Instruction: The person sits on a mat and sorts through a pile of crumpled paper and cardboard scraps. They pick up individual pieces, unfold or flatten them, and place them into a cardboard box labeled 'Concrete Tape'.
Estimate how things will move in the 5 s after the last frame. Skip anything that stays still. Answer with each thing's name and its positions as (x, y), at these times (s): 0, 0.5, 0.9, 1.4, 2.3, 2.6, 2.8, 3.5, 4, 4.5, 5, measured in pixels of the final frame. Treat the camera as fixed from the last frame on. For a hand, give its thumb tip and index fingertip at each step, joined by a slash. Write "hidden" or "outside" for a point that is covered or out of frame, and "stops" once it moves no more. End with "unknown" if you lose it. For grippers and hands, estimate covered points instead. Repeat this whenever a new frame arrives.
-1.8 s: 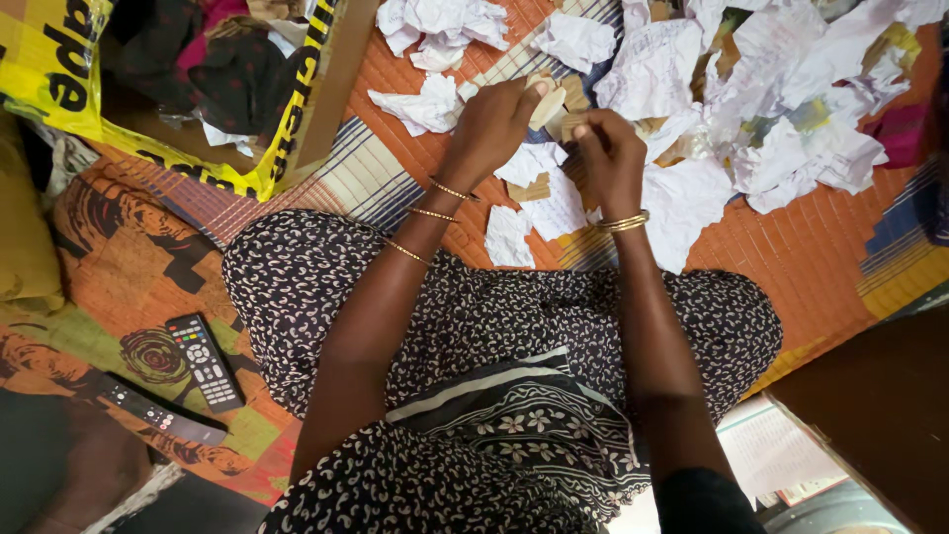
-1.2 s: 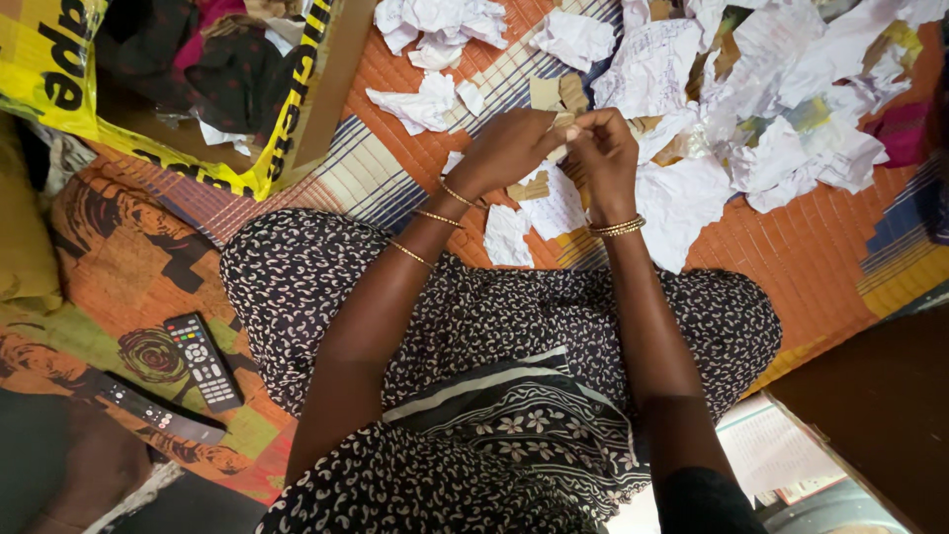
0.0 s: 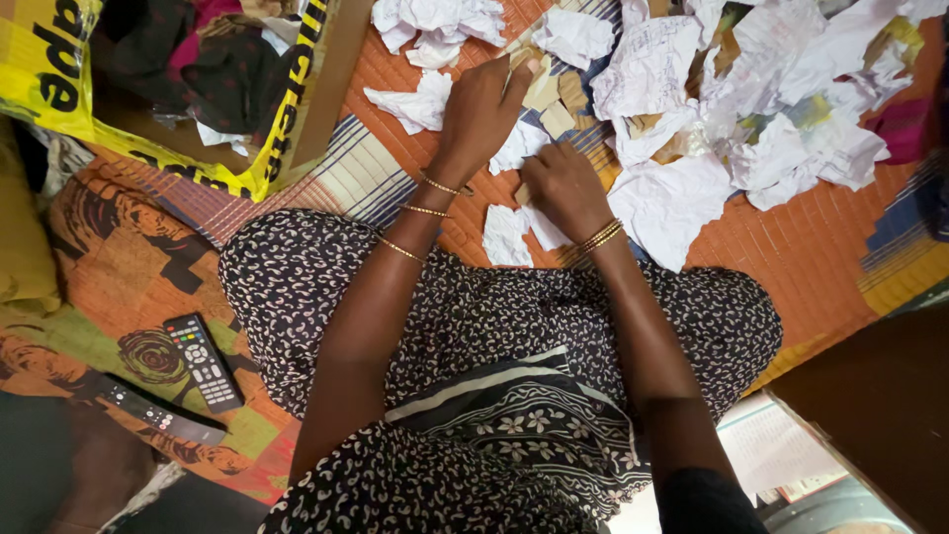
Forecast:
bunch of brown cardboard scraps: (526, 67) (546, 81) (561, 119) (563, 104) (532, 74) (535, 77) (548, 97) (510, 55) (522, 64) (533, 93) (534, 93)
torn tan cardboard piece: (523, 193) (557, 141) (566, 135) hidden hidden hidden hidden hidden hidden hidden hidden
small tan cardboard scrap: (571, 90) (571, 90) hidden hidden (566, 107) (572, 110) (561, 103) hidden hidden hidden hidden
left hand: (529, 64)/(516, 79) (542, 74)/(545, 91) (566, 113)/(547, 129) (555, 95)/(558, 89) (526, 61)/(521, 53) (530, 67)/(524, 67) (546, 82)/(542, 73) (506, 49)/(498, 36) (517, 54)/(509, 40) (527, 89)/(521, 67) (528, 88)/(521, 77)
right hand: (532, 183)/(531, 175) (563, 142)/(563, 131) (583, 128)/(588, 111) (583, 127)/(594, 96) (576, 125)/(571, 113) (588, 113)/(581, 108) (572, 127)/(572, 115) (577, 119)/(579, 98) (550, 143)/(548, 107) (600, 134)/(585, 110) (550, 159)/(557, 121)

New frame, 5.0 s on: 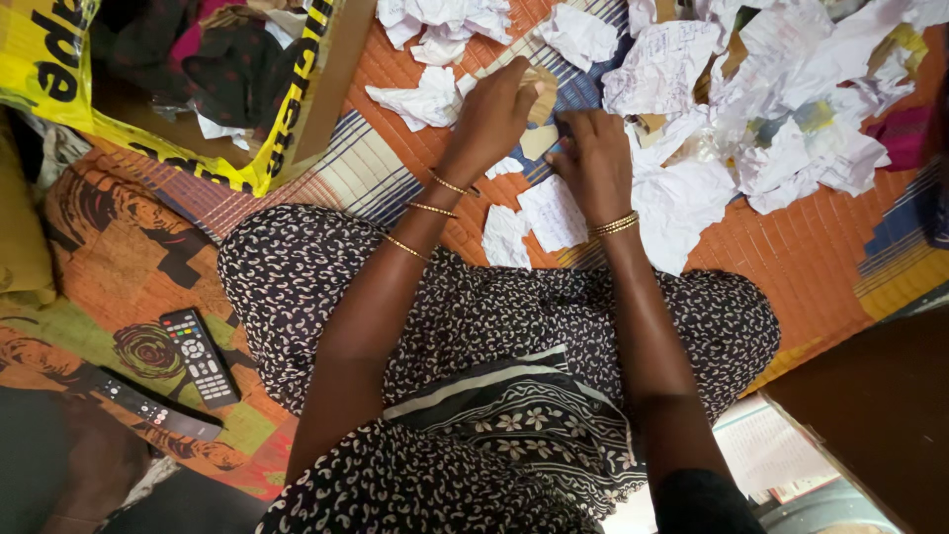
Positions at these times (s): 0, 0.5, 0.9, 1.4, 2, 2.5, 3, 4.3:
bunch of brown cardboard scraps: (540, 92) (537, 88) (538, 95) (534, 100) (555, 110) (561, 113) (531, 84) (532, 78)
blue and pink card scrap: (551, 132) (553, 140) (554, 146) (580, 139) (573, 125) (571, 122) hidden hidden
pale beige cardboard scrap: (538, 141) (538, 141) (535, 141) (560, 130) hidden hidden hidden hidden
crumpled handwritten white sheet: (658, 68) (658, 68) (658, 68) (658, 68) (658, 68) (658, 68) (658, 68) (614, 70)
left hand: (534, 87)/(526, 76) (532, 81)/(523, 60) (535, 85)/(525, 64) (532, 93)/(523, 78) (551, 112)/(550, 91) (566, 112)/(560, 99) (532, 79)/(537, 68) (540, 88)/(534, 59)
right hand: (554, 159)/(563, 121) (563, 169)/(564, 149) (543, 160)/(557, 124) (561, 147)/(577, 136) (576, 125)/(581, 122) (573, 127)/(582, 119) (598, 144)/(604, 121) (654, 128)/(677, 73)

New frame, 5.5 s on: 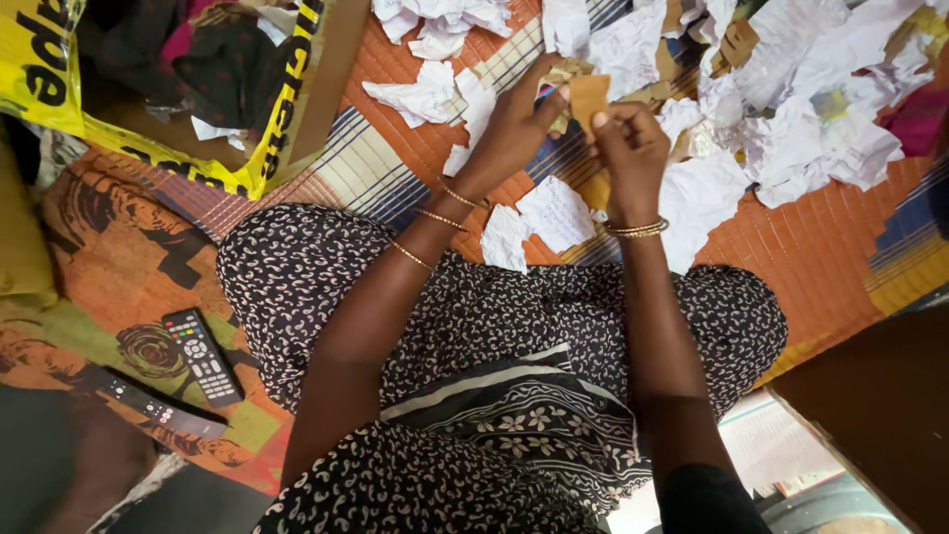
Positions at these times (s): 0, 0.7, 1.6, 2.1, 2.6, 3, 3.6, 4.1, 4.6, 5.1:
bunch of brown cardboard scraps: (562, 92) (552, 86) (549, 84) (550, 84) (547, 81) (547, 78) (571, 96) (566, 97) (548, 84) (566, 105)
crumpled handwritten white sheet: (626, 50) (626, 50) (626, 50) (607, 69) (608, 61) stops
orange-brown cardboard rectangle: (589, 101) (552, 92) hidden hidden hidden hidden hidden hidden hidden hidden
ragged brown cardboard strip: (647, 95) (632, 103) (583, 132) (591, 130) (570, 147) (570, 138) (584, 133) hidden hidden hidden
left hand: (566, 92)/(572, 70) (562, 86)/(557, 61) (559, 85)/(551, 62) (560, 85)/(549, 60) (558, 81)/(549, 55) (557, 80)/(551, 55) (575, 105)/(583, 83) (567, 111)/(581, 75) (553, 90)/(555, 56) (570, 122)/(580, 84)
right hand: (602, 116)/(603, 121) (660, 100)/(676, 65) (608, 133)/(619, 127) (599, 139)/(629, 99) (584, 168)/(599, 154) (578, 148)/(589, 132) (595, 128)/(598, 117) (626, 118)/(616, 108) (641, 168)/(645, 144) (646, 121)/(647, 115)

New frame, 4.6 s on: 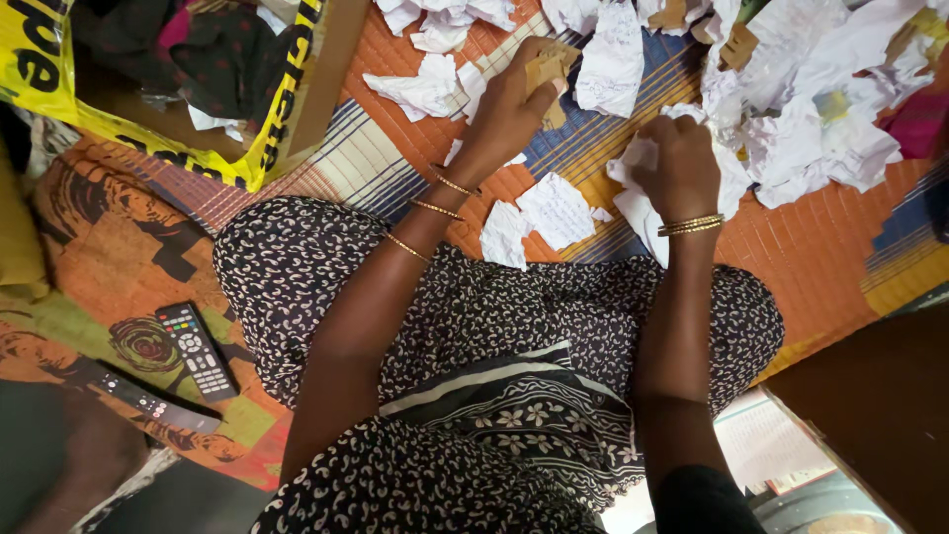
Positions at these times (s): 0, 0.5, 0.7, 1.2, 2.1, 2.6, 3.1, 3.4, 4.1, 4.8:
bunch of brown cardboard scraps: (550, 77) (569, 98) (576, 119) (581, 122) (554, 69) stops
tiny orange and white scrap: hidden (631, 125) (600, 135) (590, 134) hidden hidden hidden hidden hidden hidden
notched brown cardboard piece: (738, 46) (738, 46) (738, 46) (738, 46) (738, 46) (738, 46) (666, 87) (653, 79) (634, 101) (623, 114)
left hand: (556, 83)/(558, 48) (572, 116)/(583, 77) (583, 133)/(597, 96) (590, 139)/(608, 100) (558, 86)/(563, 37) (560, 85)/(564, 34) (561, 88)/(563, 37) stops
right hand: (644, 163)/(648, 138) (649, 116)/(651, 109) (620, 122)/(623, 114) (598, 132)/(608, 128) (734, 109)/(742, 79) (673, 98)/(660, 83) (709, 98)/(733, 60) (701, 92)/(702, 69) (632, 114)/(649, 84) (621, 120)/(634, 106)

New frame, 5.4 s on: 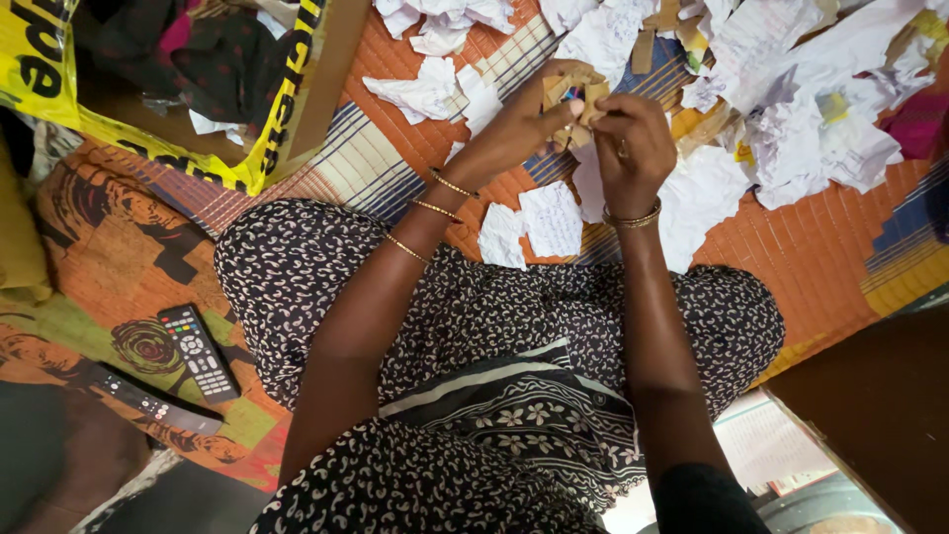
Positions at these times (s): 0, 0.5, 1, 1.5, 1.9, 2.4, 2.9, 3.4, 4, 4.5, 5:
bunch of brown cardboard scraps: (571, 101) (575, 100) (542, 44) outside outside (207, 11) (227, 83) stops
crumpled handwritten white sheet: (605, 39) (605, 39) (605, 39) (605, 39) (605, 39) (605, 39) (605, 39) (605, 39) (592, 19) (564, 145) (556, 141)
crumpled white paper strip: (589, 181) (589, 181) hidden hidden hidden (606, 164) (620, 161) (591, 195) (587, 211) stops
dark patterned cloth: hidden hidden hidden outside outside outside outside outside outside (708, 28) (688, 71)
left hand: (580, 104)/(586, 74) (588, 109)/(594, 71) (540, 43)/(548, 1) outside outside outside (551, 170)/(569, 148) (559, 183)/(573, 154) (537, 128)/(546, 114) (546, 120)/(553, 111) (583, 193)/(611, 167)
right hand: (593, 118)/(604, 121) (611, 136)/(623, 111) (578, 125)/(595, 85) (578, 103)/(597, 63) (593, 90)/(615, 47) (633, 168)/(635, 151) (666, 172)/(673, 155) (637, 161)/(649, 131) outside (646, 134)/(651, 112) (627, 157)/(633, 120)

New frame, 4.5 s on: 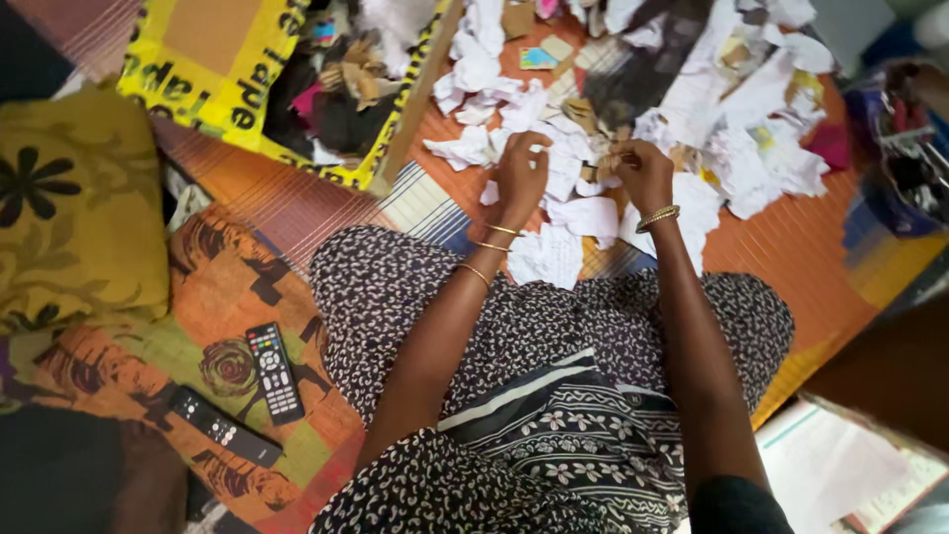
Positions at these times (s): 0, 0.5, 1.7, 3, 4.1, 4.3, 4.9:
crumpled handwritten white sheet: (560, 153) (552, 153) (477, 160) (481, 174) stops
small crumpled cardboard bit: hidden hidden (598, 162) (595, 174) (576, 174) (579, 168) hidden
left hand: (543, 153)/(547, 144) (580, 202)/(597, 177) (544, 152)/(542, 136) (556, 162)/(555, 158) (548, 167)/(545, 151) (556, 172)/(553, 163) (560, 168)/(555, 152)
right hand: (619, 161)/(618, 144) (608, 176)/(606, 144) (625, 147)/(617, 139) (600, 173)/(607, 167) (580, 176)/(590, 173) (579, 177)/(590, 171) (585, 168)/(589, 149)

